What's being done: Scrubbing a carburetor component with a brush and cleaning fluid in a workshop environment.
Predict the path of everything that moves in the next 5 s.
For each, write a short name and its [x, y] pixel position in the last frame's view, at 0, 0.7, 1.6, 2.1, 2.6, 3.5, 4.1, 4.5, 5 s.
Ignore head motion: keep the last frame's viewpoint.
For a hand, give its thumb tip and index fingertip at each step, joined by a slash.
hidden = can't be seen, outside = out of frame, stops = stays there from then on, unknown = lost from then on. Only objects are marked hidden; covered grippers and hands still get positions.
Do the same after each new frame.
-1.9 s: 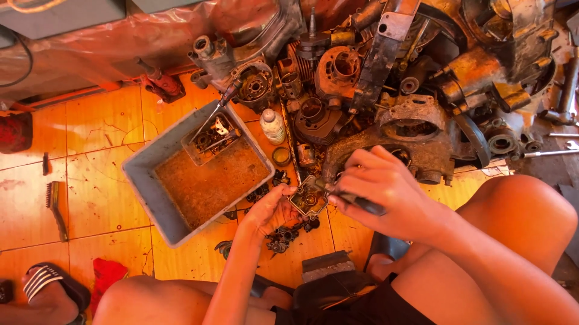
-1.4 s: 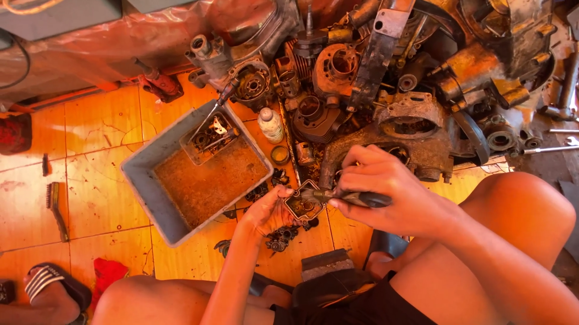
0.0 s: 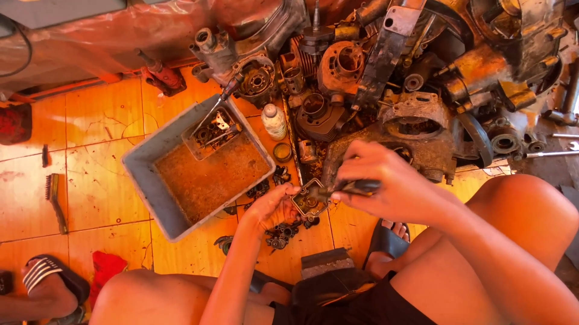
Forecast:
small metal carburetor float bowl: [309, 199] [299, 168] [288, 158] [286, 154] [288, 156] [291, 168] [299, 172] [295, 168] [288, 160]
black-handled paintbrush: [344, 189] [338, 171] [332, 179] [337, 169] [337, 168] [340, 177] [344, 178] [339, 178] [333, 175]
left hand: [292, 190]/[296, 200] [290, 172]/[288, 162] [289, 177]/[275, 157] [288, 180]/[269, 160] [290, 181]/[273, 162] [287, 180]/[278, 158] [297, 181]/[292, 161] [293, 178]/[284, 160] [291, 176]/[278, 158]
right hand: [342, 195]/[342, 195] [334, 173]/[335, 172] [329, 184]/[330, 184] [335, 170]/[334, 179] [333, 167]/[332, 170] [339, 177]/[340, 180] [337, 181]/[339, 182] [335, 187]/[337, 183] [330, 179]/[333, 180]

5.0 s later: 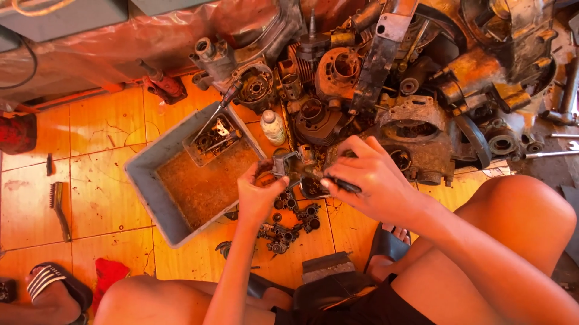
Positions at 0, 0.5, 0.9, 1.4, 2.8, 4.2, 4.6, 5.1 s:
black-handled paintbrush: [329, 179] [325, 172] [328, 160] [326, 168] [350, 179] [327, 193] [329, 189] [333, 179]
left hand: [290, 181]/[277, 163] [289, 176]/[274, 159] [289, 170]/[274, 152] [289, 170]/[277, 155] [304, 175]/[283, 153] [287, 189]/[273, 168] [288, 178]/[277, 161] [290, 183]/[276, 160]
right hand: [326, 183]/[330, 184] [324, 175]/[324, 174] [329, 165]/[332, 165] [325, 174]/[327, 173] [350, 177]/[351, 179] [327, 200]/[329, 201] [330, 195]/[333, 192] [334, 189]/[334, 188]

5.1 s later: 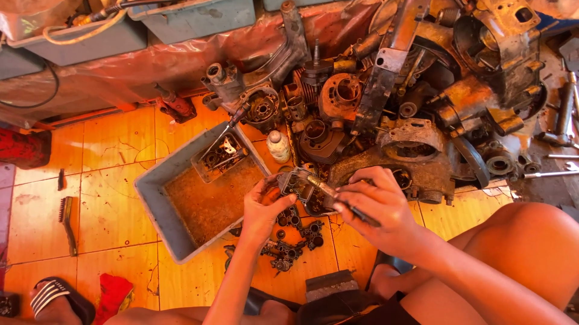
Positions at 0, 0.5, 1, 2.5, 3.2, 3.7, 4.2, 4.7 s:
small metal carburetor float bowl: [291, 183] [296, 183] [290, 179] [286, 171] stops
black-handled paintbrush: [337, 197] [342, 193] [332, 197] [327, 192] [331, 178] [323, 183] [322, 181] [322, 178]
left hand: [296, 200]/[283, 178] [299, 197]/[286, 179] [294, 191]/[277, 175] [288, 186]/[272, 166] [287, 190]/[275, 174] [282, 186]/[270, 175] [281, 184]/[269, 172] [283, 182]/[271, 170]
right hand: [338, 206]/[338, 205] [344, 198]/[347, 200] [333, 203]/[333, 203] [327, 200]/[328, 191] [334, 186]/[331, 179] [323, 189]/[320, 184] [321, 188]/[321, 182] [325, 184]/[325, 179]

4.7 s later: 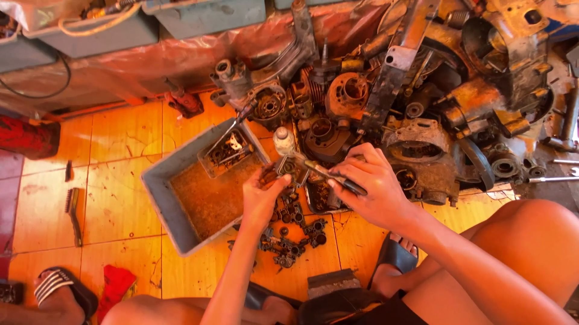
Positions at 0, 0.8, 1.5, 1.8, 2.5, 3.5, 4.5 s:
small metal carburetor float bowl: [289, 170] [289, 169] [280, 161] [284, 161] [282, 161] [285, 162] [280, 162]
black-handled paintbrush: [329, 174] [344, 169] [342, 167] [331, 158] [328, 161] [343, 170] [339, 185]
left hand: [290, 178]/[277, 167] [286, 176]/[277, 167] [276, 169]/[268, 162] [282, 168]/[272, 161] [274, 170]/[270, 164] [281, 171]/[274, 162] [276, 169]/[271, 162]
right hand: [332, 180]/[333, 175] [347, 174]/[349, 170] [344, 173]/[345, 170] [338, 165]/[336, 159] [334, 173]/[333, 165] [346, 179]/[345, 171] [341, 194]/[339, 190]

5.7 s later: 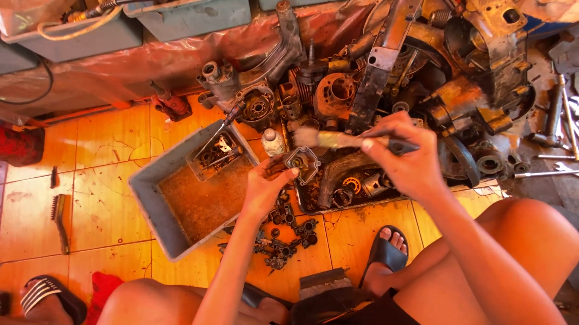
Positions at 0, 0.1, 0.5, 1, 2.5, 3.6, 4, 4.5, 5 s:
small metal carburetor float bowl: [302, 164] [306, 165] [302, 162] [304, 167] [315, 176] stops
black-handled paintbrush: [356, 141] [343, 150] [347, 144] [372, 141] [376, 142] [361, 161] [358, 167] [377, 149] [369, 156]
left hand: [297, 170]/[287, 158] [300, 172]/[291, 160] [305, 165]/[293, 152] [323, 176]/[305, 148] [313, 191]/[306, 165] [304, 187]/[299, 158] [307, 192]/[304, 162] [310, 191]/[306, 163] [309, 185]/[302, 164]
right hand: [364, 148]/[365, 145] [349, 155]/[348, 150] [356, 147]/[356, 143] [388, 140]/[390, 133] [387, 139]/[390, 136] [369, 160]/[370, 158] [366, 166]/[368, 163] [388, 149]/[394, 148] [381, 157]/[381, 155]

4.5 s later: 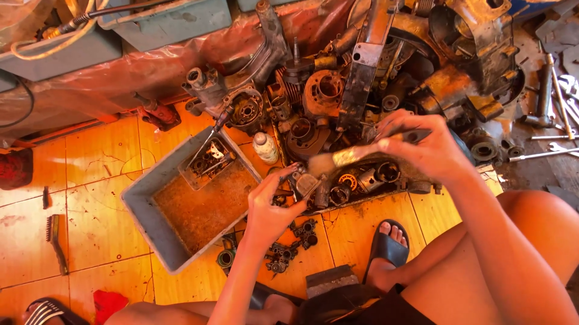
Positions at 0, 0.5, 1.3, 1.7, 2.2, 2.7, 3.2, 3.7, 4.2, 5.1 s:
small metal carburetor float bowl: [304, 182] [303, 183] [305, 180] [305, 177] [299, 172] [300, 175] [296, 175] [291, 180] [294, 181] [302, 189]
black-handled paintbrush: [367, 150] [359, 158] [353, 178] [361, 184] [364, 186] [351, 179] [338, 203] [331, 213] [333, 198] [354, 183]
left hand: [303, 197]/[297, 168] [302, 191]/[293, 171] [303, 194]/[304, 184] [300, 194]/[298, 182] [301, 189]/[290, 173] [306, 190]/[290, 171] [303, 188]/[286, 167] [295, 185]/[287, 166] [304, 194]/[291, 170] [314, 202]/[291, 168]
right hand: [378, 149]/[384, 147] [372, 159]/[371, 156] [366, 179]/[367, 174] [363, 190]/[364, 190] [368, 192]/[368, 189] [351, 188]/[354, 179] [335, 209]/[340, 211] [334, 230]/[334, 227] [338, 207]/[335, 203] [366, 198]/[354, 180]

